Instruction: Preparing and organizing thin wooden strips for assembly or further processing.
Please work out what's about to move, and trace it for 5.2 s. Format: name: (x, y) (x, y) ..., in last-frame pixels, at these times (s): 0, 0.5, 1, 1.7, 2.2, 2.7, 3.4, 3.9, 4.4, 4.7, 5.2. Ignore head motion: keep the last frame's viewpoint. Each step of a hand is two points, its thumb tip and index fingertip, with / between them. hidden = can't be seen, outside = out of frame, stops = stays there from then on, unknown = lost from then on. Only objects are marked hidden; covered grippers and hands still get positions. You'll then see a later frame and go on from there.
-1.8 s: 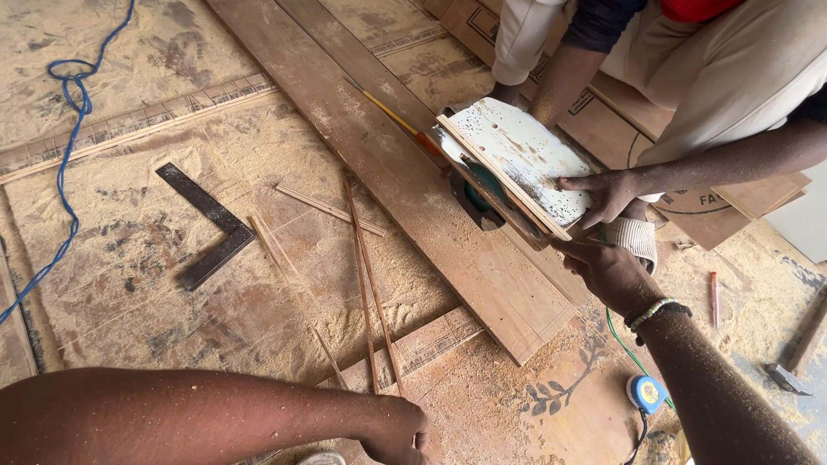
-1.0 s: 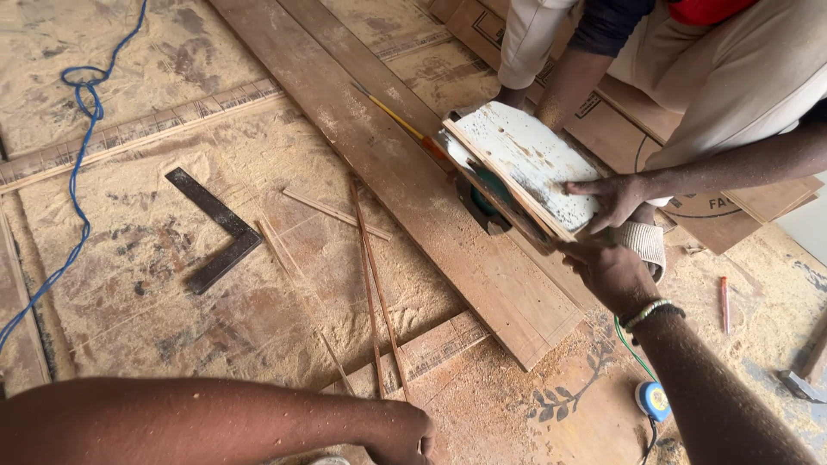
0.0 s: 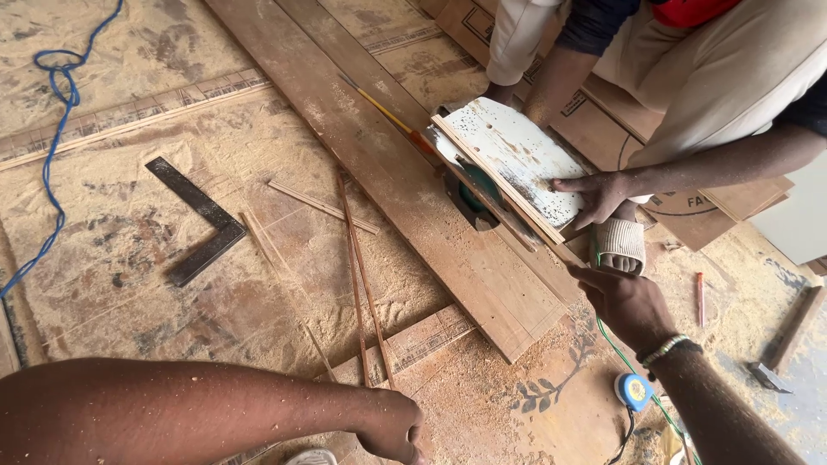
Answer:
short thin wooden strip: (553, 245) (525, 224) (520, 216) (527, 216) (578, 236) (633, 283) (579, 410) (653, 412) hidden hidden hidden
short thin wooden strip: hidden hidden hidden hidden hidden outside outside (713, 431) (707, 361) (703, 318) (578, 254)
left hand: outside/(402, 443) (409, 464)/(400, 444) (408, 464)/(398, 447) (412, 463)/(401, 447) outside/(404, 444) outside/(430, 451) outside/(448, 446) (373, 366)/(367, 368) unknown
right hand: (581, 288)/(570, 274) (570, 267)/(555, 250) (565, 260)/(551, 243) (565, 258)/(552, 242) (624, 306)/(617, 278) (700, 338)/(684, 330) (645, 401)/(633, 409) (647, 429)/(665, 447) (674, 461)/outside (707, 375)/(703, 360) (605, 299)/(594, 275)

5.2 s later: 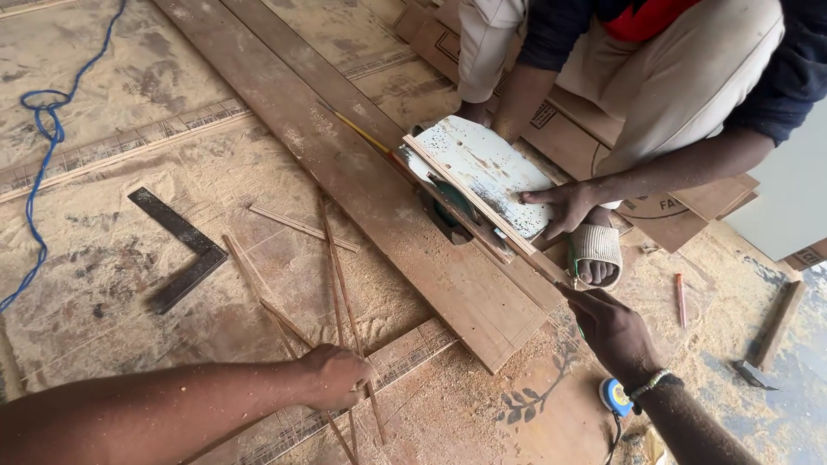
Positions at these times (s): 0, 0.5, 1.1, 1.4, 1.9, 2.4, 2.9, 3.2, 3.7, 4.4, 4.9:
short thin wooden strip: (540, 266) (520, 246) (513, 242) (539, 263) (507, 237) (495, 243) (515, 245) (514, 248) (504, 247) (543, 272) (568, 410)
right hand: (574, 309)/(562, 287) (556, 291)/(544, 273) (543, 281)/(533, 267) (564, 304)/(555, 288) (518, 277)/(506, 255) (522, 283)/(510, 265) (553, 297)/(531, 271) (549, 294)/(535, 277) (539, 287)/(530, 277) (573, 313)/(571, 294) (611, 349)/(597, 332)

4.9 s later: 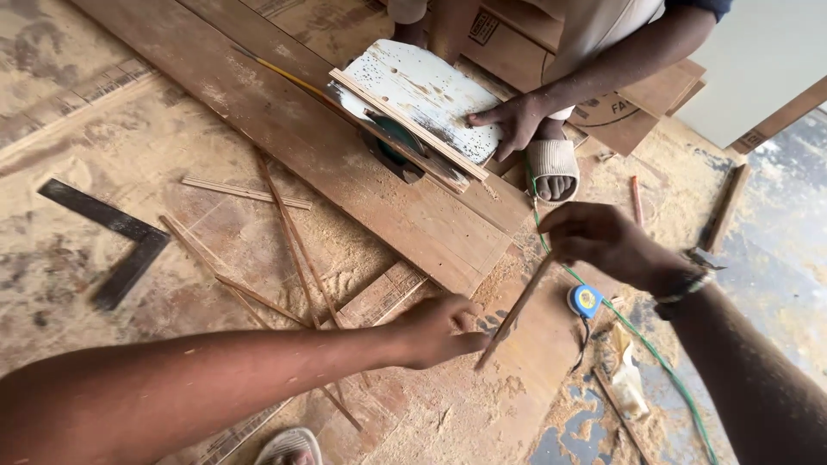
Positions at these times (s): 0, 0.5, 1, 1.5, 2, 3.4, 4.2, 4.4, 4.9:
short thin wooden strip: (516, 310) (467, 292) (505, 201) (479, 184) (479, 180) (440, 161) (438, 160) (439, 158) (457, 156)
left hand: (480, 344)/(465, 311) (479, 310)/(478, 317) (440, 372)/(415, 376) (388, 382)/(358, 387) (376, 385)/(343, 391) (369, 377)/(347, 380) (370, 374)/(349, 373) stops
right hand: (560, 242)/(545, 228) (495, 328)/(475, 305) (550, 253)/(539, 228) (521, 224)/(506, 205) (524, 221)/(509, 203) (477, 192)/(469, 178) (481, 195)/(461, 180) (479, 190)/(460, 175) (494, 170)/(491, 162)

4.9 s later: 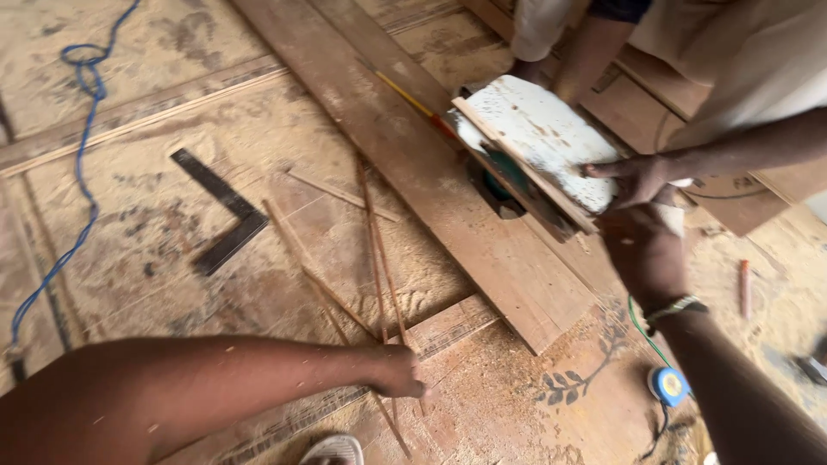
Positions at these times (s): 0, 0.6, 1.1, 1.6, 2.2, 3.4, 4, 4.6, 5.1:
bundle of long thin wooden strips: (385, 284) (385, 284) (385, 284) (362, 292) (370, 290) (310, 305) (311, 311) stops
short thin wooden strip: outside outside outside outside (729, 420) (553, 237) (538, 220) (549, 230) (532, 214)
left hand: (428, 395)/(400, 393) (335, 337)/(337, 318) (371, 320)/(419, 305) (349, 310)/(371, 304) (401, 327)/(394, 316) (329, 339)/(327, 329) (327, 343)/(325, 334) stops
right hand: (603, 229)/(602, 221) (568, 392)/(545, 372) (688, 443)/(693, 446) outside (751, 442)/(753, 448) (584, 273)/(582, 255) (577, 259)/(578, 251) (587, 268)/(582, 256) (575, 254)/(570, 239)

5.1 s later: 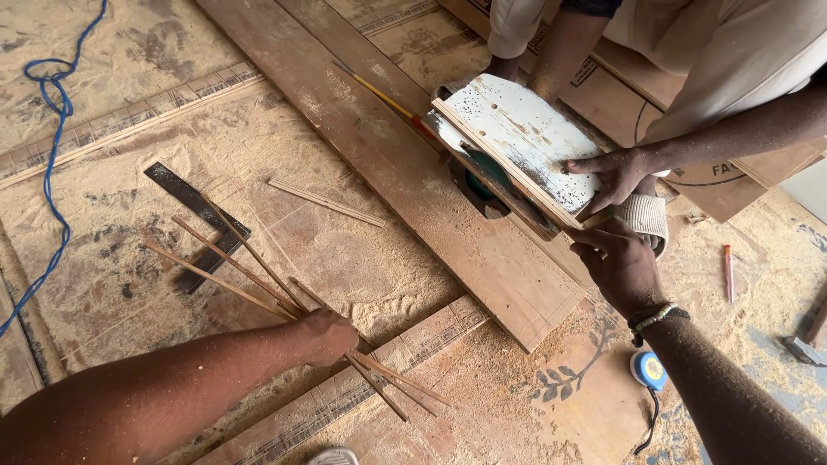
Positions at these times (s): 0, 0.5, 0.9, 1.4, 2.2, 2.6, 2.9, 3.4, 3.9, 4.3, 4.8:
bundle of long thin wooden strips: (308, 319) (307, 317) (311, 318) (319, 313) (301, 322) (301, 321) (308, 320) (366, 240) (363, 237) (360, 238) (349, 260)
short thin wooden strip: (540, 212) (533, 205) (562, 222) (584, 259) (555, 222) (550, 219) (551, 217) (559, 216) (545, 199) (544, 196) (620, 249)
left hand: (327, 347)/(321, 341) (325, 346)/(323, 342) (325, 348)/(322, 337) (336, 344)/(337, 335) (322, 353)/(320, 346) (318, 352)/(317, 344) (331, 348)/(329, 342) (387, 267)/(385, 259) (387, 261)/(385, 253) (384, 261)/(382, 255) (371, 292)/(367, 284)
right hand: (575, 248)/(569, 233) (565, 246)/(565, 231) (599, 262)/(601, 248) (641, 302)/(631, 289) (585, 248)/(594, 243) (586, 244)/(592, 249) (587, 241)/(598, 248) (598, 237)/(605, 238) (580, 218)/(592, 210) (577, 214)/(596, 202) (678, 275)/(662, 261)

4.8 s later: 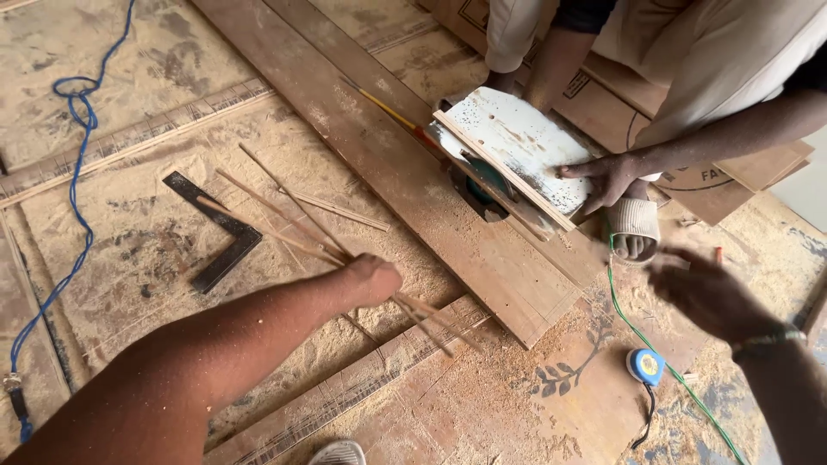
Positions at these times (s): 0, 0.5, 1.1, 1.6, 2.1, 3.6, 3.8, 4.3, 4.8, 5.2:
bundle of long thin wooden strips: (349, 267) (392, 339) (408, 363) (362, 347) (385, 378) (459, 398) (464, 398) (468, 385) (414, 363) (427, 306)
short thin wooden strip: (607, 248) (509, 370) (494, 350) hidden hidden hidden hidden hidden hidden hidden
left hand: (370, 297)/(367, 291) (439, 345)/(419, 357) (478, 374)/(462, 380) (408, 444)/(397, 437) (435, 417)/(433, 418) (505, 415)/(488, 413) (495, 413)/(484, 412) (479, 409)/(463, 392) (432, 368)/(418, 371) (458, 297)/(451, 313)
right hand: (663, 271)/(648, 259) (565, 315)/(554, 306) (565, 311)/(556, 309) (576, 412)/(562, 412) unknown

